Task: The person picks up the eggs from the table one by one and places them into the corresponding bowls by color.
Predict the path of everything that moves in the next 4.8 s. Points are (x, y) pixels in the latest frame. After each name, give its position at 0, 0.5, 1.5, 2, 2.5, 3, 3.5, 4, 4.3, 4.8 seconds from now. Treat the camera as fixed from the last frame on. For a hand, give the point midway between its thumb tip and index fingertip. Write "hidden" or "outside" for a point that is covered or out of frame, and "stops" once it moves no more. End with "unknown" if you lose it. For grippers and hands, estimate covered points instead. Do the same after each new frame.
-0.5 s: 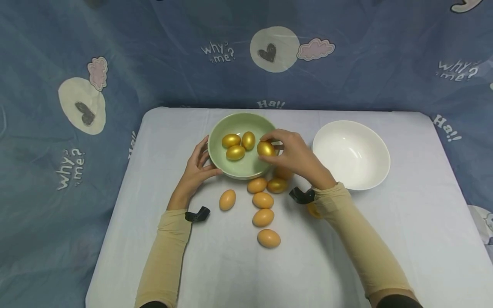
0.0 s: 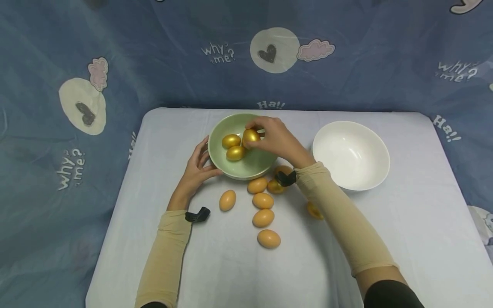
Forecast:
golden egg: (251, 137) (243, 131) (239, 132) (240, 140) stops
right hand: (238, 137) (230, 132) (229, 135) (228, 133) (230, 130) (240, 142) (259, 162) (279, 180) (292, 192) (302, 206)

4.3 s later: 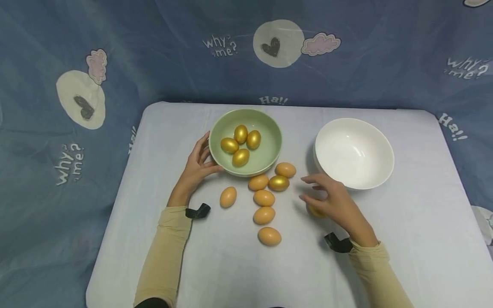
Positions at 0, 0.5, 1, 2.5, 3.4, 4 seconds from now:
golden egg: (317, 209) (318, 207) (319, 208) (300, 190) (271, 154) (251, 137)
right hand: (294, 190) (304, 204) (307, 208) (289, 191) (260, 154) (238, 138)

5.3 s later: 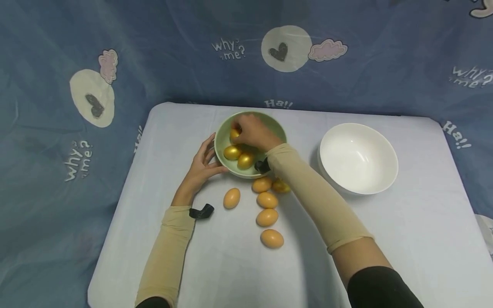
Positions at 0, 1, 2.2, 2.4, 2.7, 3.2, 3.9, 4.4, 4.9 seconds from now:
golden egg: (281, 186) (281, 186) (281, 190) (282, 191) (285, 195) (285, 194) (274, 181) (266, 159) (256, 146)
right hand: (226, 135) (239, 138) (271, 191) (272, 192) (275, 197) (275, 195) (264, 183) (256, 161) (246, 147)

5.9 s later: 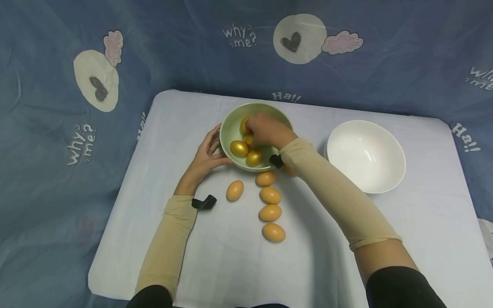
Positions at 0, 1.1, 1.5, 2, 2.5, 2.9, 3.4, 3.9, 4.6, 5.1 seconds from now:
brown egg: (235, 191) (235, 191) (235, 191) (235, 191) (235, 191) (235, 191) (235, 195) (239, 198) (246, 199) (277, 187)
left hand: (220, 143) (221, 143) (221, 143) (221, 144) (217, 157) (226, 187) (236, 193) (240, 197) (247, 199) (275, 188)
right hand: (246, 141) (251, 147) (268, 162) (299, 186) (343, 202) (380, 199) (391, 170) stops

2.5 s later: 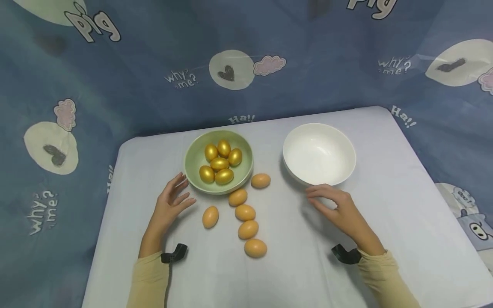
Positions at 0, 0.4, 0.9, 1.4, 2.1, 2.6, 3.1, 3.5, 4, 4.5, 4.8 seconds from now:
brown egg: (210, 217) (210, 217) (210, 218) (214, 219) (221, 219) (245, 200) (269, 177) (301, 157) (334, 140) (350, 145) (352, 154)
left hand: (183, 185) (196, 212) (207, 215) (212, 218) (218, 219) (239, 202) (260, 179) (288, 158) (318, 141) (334, 144) (334, 153)
right hand: (301, 200) (335, 190) (340, 161) stops

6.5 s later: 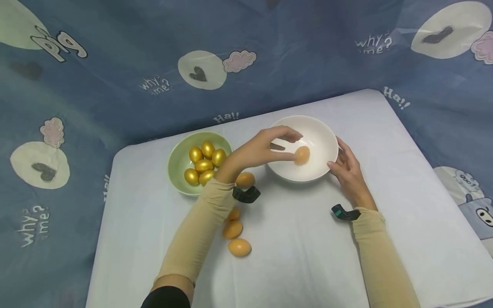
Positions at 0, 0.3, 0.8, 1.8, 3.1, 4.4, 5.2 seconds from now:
brown egg: (232, 229) (232, 229) (232, 229) (232, 228) (232, 226) (256, 182) (277, 155)
left hand: (291, 148) (266, 177) (224, 214) (228, 231) (227, 228) (250, 185) (274, 156)

